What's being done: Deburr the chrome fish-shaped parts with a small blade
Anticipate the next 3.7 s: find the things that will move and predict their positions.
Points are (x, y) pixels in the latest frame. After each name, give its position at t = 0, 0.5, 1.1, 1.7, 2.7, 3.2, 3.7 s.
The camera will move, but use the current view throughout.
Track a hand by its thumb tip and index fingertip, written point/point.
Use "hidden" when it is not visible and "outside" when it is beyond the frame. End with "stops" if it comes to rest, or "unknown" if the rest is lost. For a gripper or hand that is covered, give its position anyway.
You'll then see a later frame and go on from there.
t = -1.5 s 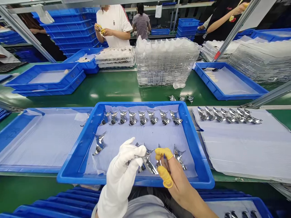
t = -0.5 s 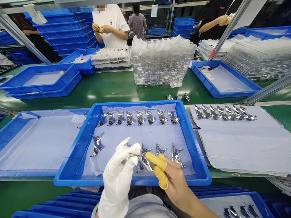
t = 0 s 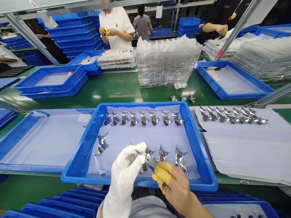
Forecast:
chrome fish-shaped part: (152, 162) (154, 159) (149, 172) (148, 171) (150, 172) (154, 176) (154, 169)
small deburring blade: hidden hidden (171, 178) (170, 173) (173, 171) (173, 168) (176, 177)
left hand: (143, 153)/(141, 148) (143, 162)/(145, 156) (142, 148)/(141, 148) (138, 147)/(136, 148) (142, 145)/(141, 145) unknown
right hand: (159, 173)/(149, 171) (158, 165)/(156, 178) (157, 176)/(158, 188) (156, 170)/(156, 179) (157, 171)/(159, 177) (153, 160)/(161, 171) (157, 171)/(165, 182)

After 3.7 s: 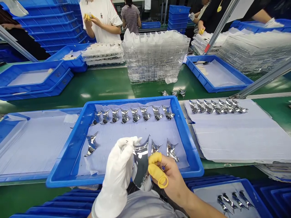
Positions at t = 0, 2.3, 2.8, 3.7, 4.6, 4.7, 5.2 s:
chrome fish-shaped part: (141, 162) hidden hidden (105, 140) stops
chrome fish-shaped part: (124, 156) (124, 156) (123, 151) (138, 154) (137, 157) (140, 159) (138, 160)
small deburring blade: (163, 168) (158, 167) (155, 168) (161, 165) (156, 179) (157, 179) (162, 168)
left hand: (133, 144)/(133, 142) (126, 137)/(123, 136) (124, 135)/(127, 136) (131, 147)/(129, 134) (131, 154)/(129, 139) (130, 156)/(130, 143) (131, 152)/(132, 146)
right hand: (144, 164)/(153, 173) (146, 145)/(145, 153) (144, 148)/(143, 156) (145, 160)/(147, 169) (155, 170)/(141, 165) (156, 166)/(143, 163) (144, 164)/(150, 175)

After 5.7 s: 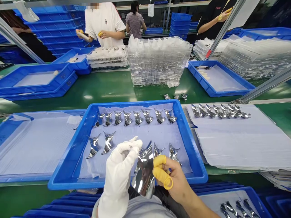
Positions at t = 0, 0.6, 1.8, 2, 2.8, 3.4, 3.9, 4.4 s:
chrome fish-shaped part: (145, 170) (143, 167) (147, 171) (150, 167) (154, 161) (146, 166) (127, 147) (111, 149)
small deburring blade: (168, 171) (166, 163) (169, 166) (170, 167) (169, 180) (171, 169) (165, 169) (165, 171)
left hand: (137, 146)/(135, 146) (139, 145)/(136, 143) (153, 150)/(152, 147) unknown
right hand: (152, 170)/(156, 176) (152, 162)/(152, 166) (149, 155)/(155, 164) (149, 165)/(156, 170) (161, 168)/(149, 171) (149, 167)/(155, 174) (152, 153)/(148, 155) (154, 152)/(151, 156)

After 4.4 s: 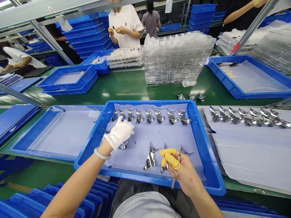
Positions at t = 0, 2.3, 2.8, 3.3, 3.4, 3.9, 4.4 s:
chrome fish-shaped part: (124, 144) (134, 134) stops
chrome fish-shaped part: (151, 157) (151, 157) (151, 157) (154, 153) (155, 153) (156, 159) (159, 158)
small deburring blade: (175, 174) (175, 174) (176, 176) (180, 175) (179, 176) (179, 169) (172, 185)
left hand: (133, 119)/(132, 119) (79, 136)/(90, 132) (137, 138)/(140, 138) unknown
right hand: (165, 152)/(161, 156) (167, 149)/(168, 163) (171, 147)/(167, 157) (173, 147)/(169, 154) (169, 148)/(167, 157) (157, 159)/(164, 170) (169, 170)/(156, 171)

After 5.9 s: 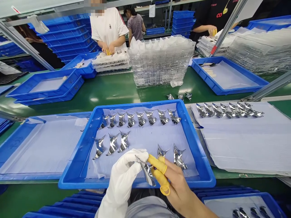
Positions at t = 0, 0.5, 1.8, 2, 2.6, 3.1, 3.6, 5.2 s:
chrome fish-shaped part: (147, 171) (148, 175) (151, 174) (145, 161) (149, 160) (149, 171) (149, 171) (152, 165)
small deburring blade: hidden hidden hidden (164, 171) (165, 169) (167, 169) (165, 182) (172, 169)
left hand: (141, 161)/(144, 158) (142, 163)/(143, 160) (144, 163)/(147, 154) (140, 155)/(140, 141) (140, 159)/(141, 153) (139, 150)/(139, 148) (143, 146)/(141, 147) (141, 147)/(141, 146)
right hand: (159, 171)/(143, 164) (156, 170)/(152, 187) (156, 167)/(145, 165) (155, 174)/(150, 161) (156, 165)/(154, 172) (156, 172)/(159, 175) (156, 164)/(156, 169) (158, 167)/(160, 173)

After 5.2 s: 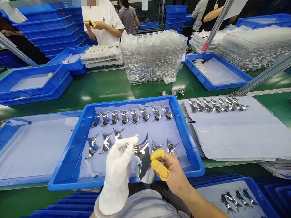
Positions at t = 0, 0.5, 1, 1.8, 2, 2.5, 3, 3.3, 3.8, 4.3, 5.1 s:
chrome fish-shaped part: (143, 159) (142, 156) (142, 163) (133, 144) (129, 135) stops
chrome fish-shaped part: (155, 147) (155, 147) (155, 147) (155, 147) (161, 157) (168, 155) (159, 151) (150, 150) (140, 153) (137, 160) (138, 169)
small deburring blade: (163, 162) (161, 160) (162, 159) (180, 164) (180, 164) (170, 174) (174, 163) (169, 171) (160, 170) (150, 153) (148, 155)
left hand: (133, 142)/(133, 141) (134, 155)/(133, 151) (136, 143)/(138, 144) (141, 130)/(136, 135) (157, 142)/(155, 145) (146, 140)/(149, 138) (135, 143)/(136, 135) (143, 153)/(135, 138) (131, 153)/(134, 141) (132, 154)/(137, 149) (133, 160)/(141, 157)
right hand: (149, 160)/(152, 166) (149, 159)/(152, 169) (149, 156)/(149, 164) (173, 140)/(167, 147) (172, 141)/(169, 146) (159, 153)/(160, 162) (154, 158)/(160, 166) (155, 162)/(152, 169) (159, 165)/(147, 160) (154, 166)/(143, 159) (149, 169)/(148, 183)

